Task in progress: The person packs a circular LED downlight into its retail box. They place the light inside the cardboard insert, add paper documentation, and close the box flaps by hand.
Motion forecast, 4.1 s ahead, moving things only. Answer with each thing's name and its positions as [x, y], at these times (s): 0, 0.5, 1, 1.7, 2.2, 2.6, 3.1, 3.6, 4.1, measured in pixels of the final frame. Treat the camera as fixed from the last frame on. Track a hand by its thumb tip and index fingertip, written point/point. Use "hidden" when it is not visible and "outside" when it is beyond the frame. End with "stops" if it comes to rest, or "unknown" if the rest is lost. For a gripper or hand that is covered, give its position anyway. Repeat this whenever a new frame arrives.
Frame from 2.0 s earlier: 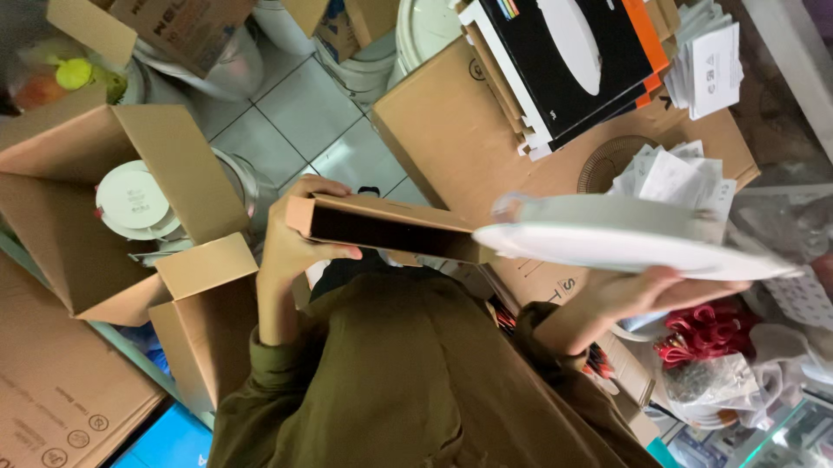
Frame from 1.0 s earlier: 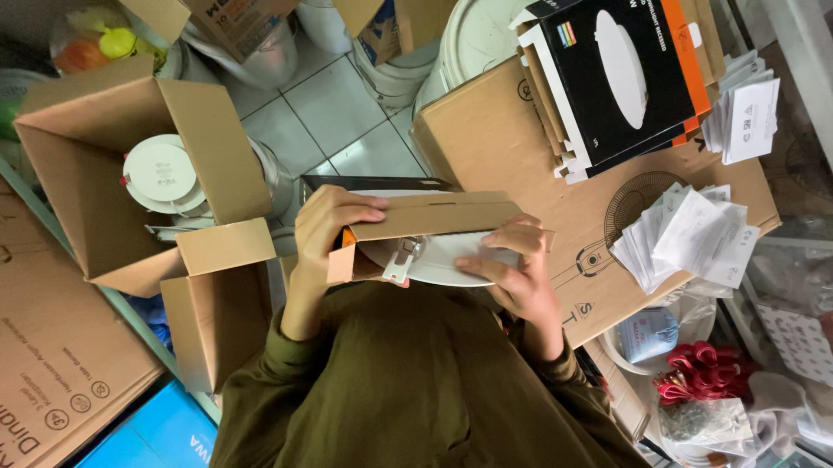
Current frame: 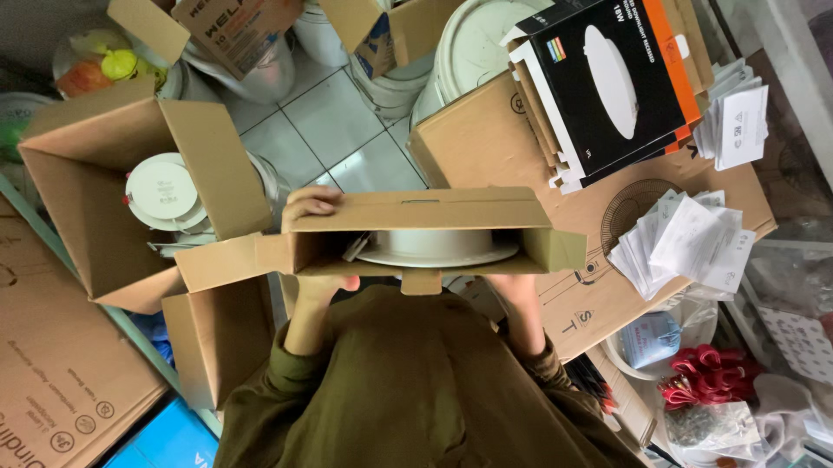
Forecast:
round white LED downlight: [432, 247] [417, 240] [468, 270] [480, 243] [495, 216] [489, 209] [507, 216] [516, 224] [513, 220]
black and orange downlight retail box: [419, 238] [404, 228] [463, 254] [475, 224] [489, 200] [483, 191] [509, 204] [518, 217] [518, 214]
folded white paper leaflet: [741, 127] [741, 127] [741, 127] [741, 127] [732, 101] [748, 103] [618, 224] [578, 244] [545, 234]
left hand: [366, 285]/[324, 203] [357, 262]/[332, 212] [405, 270]/[399, 211] [418, 234]/[417, 195] [438, 217]/[430, 174] [433, 213]/[424, 167] [463, 228]/[456, 172] [469, 243]/[464, 182] [468, 242]/[469, 185]
right hand: [471, 257]/[496, 215] [491, 258]/[496, 236] [622, 219]/[673, 207] [673, 176]/[715, 160] [697, 137]/[723, 107] [751, 133]/[773, 117] [629, 238]/[683, 229] [605, 254]/[622, 246] [575, 255]/[570, 223]

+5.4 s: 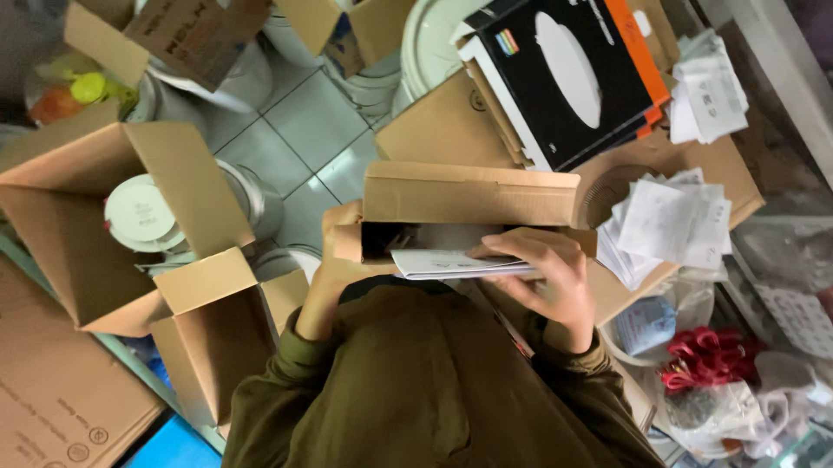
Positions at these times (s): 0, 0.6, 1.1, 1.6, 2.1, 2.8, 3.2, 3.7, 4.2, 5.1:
round white LED downlight: [449, 238] [431, 267] [430, 273] [434, 273] [435, 264] [425, 252] [429, 259] [414, 267] [406, 285] [315, 236]
black and orange downlight retail box: [462, 227] [438, 250] [426, 252] [422, 252] [433, 247] [427, 238] [427, 244] [417, 250] [408, 263] [304, 227]
folded white paper leaflet: [462, 264] [438, 299] [469, 321] [521, 318] [503, 290] [463, 275] [445, 273] [444, 266] [407, 286] [274, 249]
left hand: [418, 255]/[388, 214] [374, 260]/[354, 249] [385, 274]/[355, 258] [385, 277]/[360, 258] [369, 267]/[348, 251] [382, 261]/[364, 244] [383, 268]/[358, 253] [352, 276]/[326, 266] [342, 277]/[320, 269] [228, 239]/[208, 238]
right hand: [487, 273]/[494, 244] [471, 317]/[473, 297] [505, 339]/[509, 323] [561, 327]/[575, 304] [537, 300]/[549, 282] [490, 316]/[492, 293] [478, 287]/[456, 278] [470, 290]/[477, 273] [449, 308]/[435, 289] [452, 227]/[463, 185]

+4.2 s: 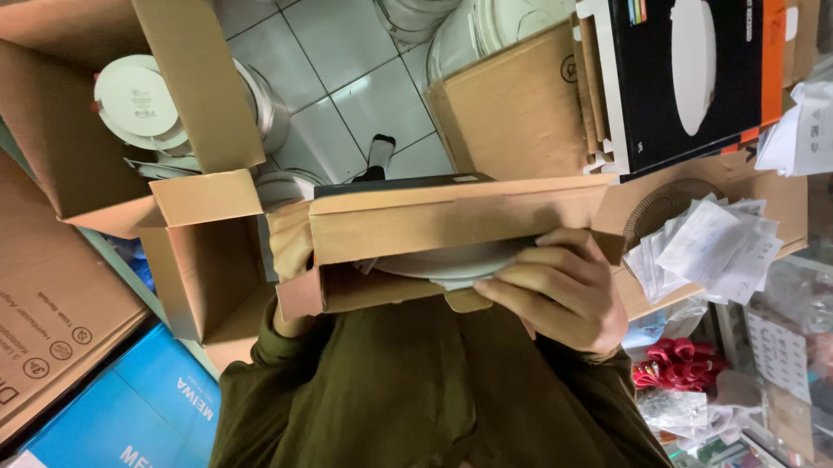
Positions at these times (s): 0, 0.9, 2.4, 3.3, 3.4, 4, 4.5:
round white LED downlight: [442, 263] [351, 189] [309, 152] hidden hidden hidden hidden
black and orange downlight retail box: [449, 239] [340, 175] [298, 145] [270, 131] [265, 142] [282, 165] [300, 165]
folded white paper leaflet: [462, 279] [334, 217] hidden hidden hidden hidden hidden
left hand: [372, 240]/[347, 226] [243, 168]/[218, 162] [231, 210]/[147, 131] [153, 138]/[127, 101] [118, 140]/[98, 83] [174, 122]/[190, 112] [213, 133]/[220, 128]
right hand: [489, 301]/[482, 281] [518, 215]/[543, 168] [471, 79]/[443, 40] [371, 54]/[380, 43] [364, 45]/[368, 43] [374, 80]/[373, 77] [357, 92]/[344, 57]

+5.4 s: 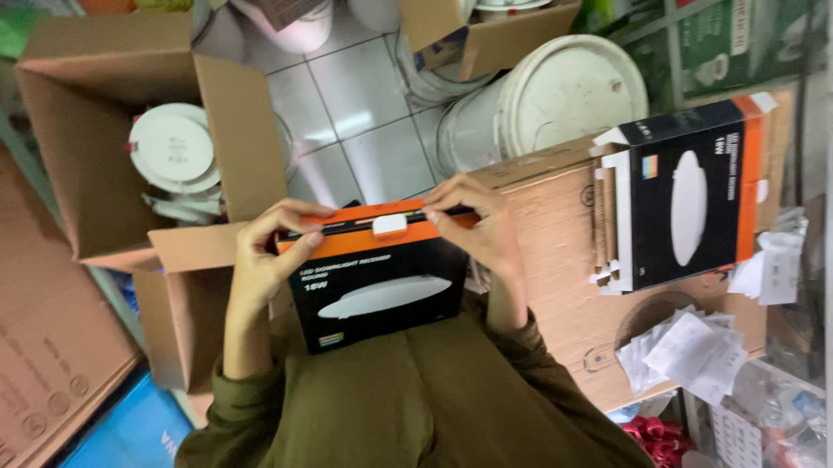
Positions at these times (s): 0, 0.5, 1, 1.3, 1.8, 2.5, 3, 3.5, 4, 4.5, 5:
black and orange downlight retail box: [380, 273] [386, 273] [383, 275] [381, 275] [383, 272] [370, 260] [380, 230] [370, 244] [379, 243] [386, 251] [383, 225]
left hand: [319, 236]/[310, 238] [328, 233]/[312, 242] [333, 237]/[319, 241] [333, 239]/[319, 244] [332, 254]/[321, 249] [313, 261]/[301, 226] [318, 276]/[294, 234] [324, 288]/[301, 244] [335, 282]/[316, 262] [352, 287]/[326, 268] [333, 273]/[308, 263]
right hand: [428, 213]/[430, 209] [396, 241]/[394, 221] [393, 246]/[394, 234] [394, 248]/[397, 236] [391, 244]/[397, 235] [384, 257]/[390, 248] [394, 259]/[420, 244] [414, 273]/[408, 186] [412, 260]/[418, 191] [398, 268]/[408, 211] [440, 279]/[435, 252]

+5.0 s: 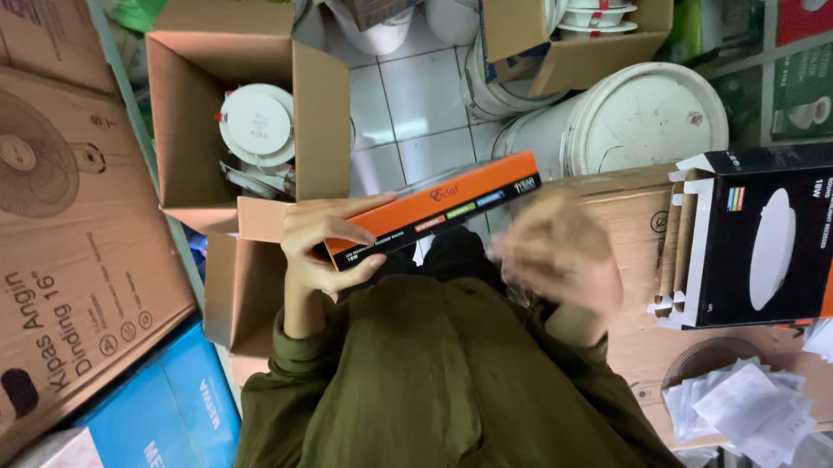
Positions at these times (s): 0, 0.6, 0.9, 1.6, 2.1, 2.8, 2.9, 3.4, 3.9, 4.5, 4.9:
black and orange downlight retail box: [436, 211] [449, 202] [448, 217] [271, 284] [283, 276] [309, 300] [312, 295] [304, 286] [270, 281] [249, 292] [286, 285]
small open brown carton: [258, 292] [258, 292] [258, 292] [258, 292] [258, 292] [258, 292] [258, 292] [258, 292] [196, 300] [196, 311] [232, 304]
left hand: [383, 250]/[362, 236] [394, 228]/[364, 176] [399, 253]/[360, 210] [256, 296]/[222, 288] [301, 283]/[253, 284] [313, 299]/[302, 285] [312, 292]/[308, 283] [311, 287]/[307, 269] [297, 265]/[289, 255] [271, 265]/[258, 254] [289, 281]/[294, 273]
right hand: [485, 270]/[485, 241] [501, 224]/[519, 176] [498, 231]/[505, 186] [312, 307]/[305, 272] [322, 301]/[309, 271] [309, 285]/[300, 284] [307, 281]/[307, 280] [287, 283]/[276, 278] [328, 253]/[336, 213] [295, 241]/[276, 216] [306, 248]/[288, 208]

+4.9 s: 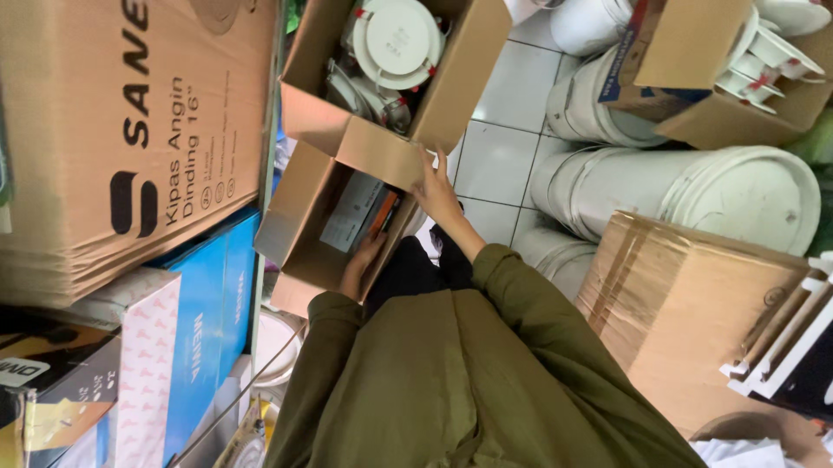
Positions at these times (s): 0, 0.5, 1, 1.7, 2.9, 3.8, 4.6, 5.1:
black and orange downlight retail box: [800, 351] [800, 351] outside outside [633, 230] [603, 210] [627, 179] [620, 215]
left hand: [394, 215]/[390, 209] [469, 186]/[475, 171] [821, 292]/outside [818, 276]/[825, 242] [590, 229]/[592, 188] [539, 195]/[531, 174] [560, 181]/[560, 118] [564, 172]/[578, 163]
right hand: [414, 190]/[421, 144] [646, 272]/[677, 261] [751, 334]/[812, 343] [812, 379]/outside [674, 266]/[716, 250] [738, 257]/[749, 207] [750, 198]/[748, 160] [777, 261]/[712, 181]

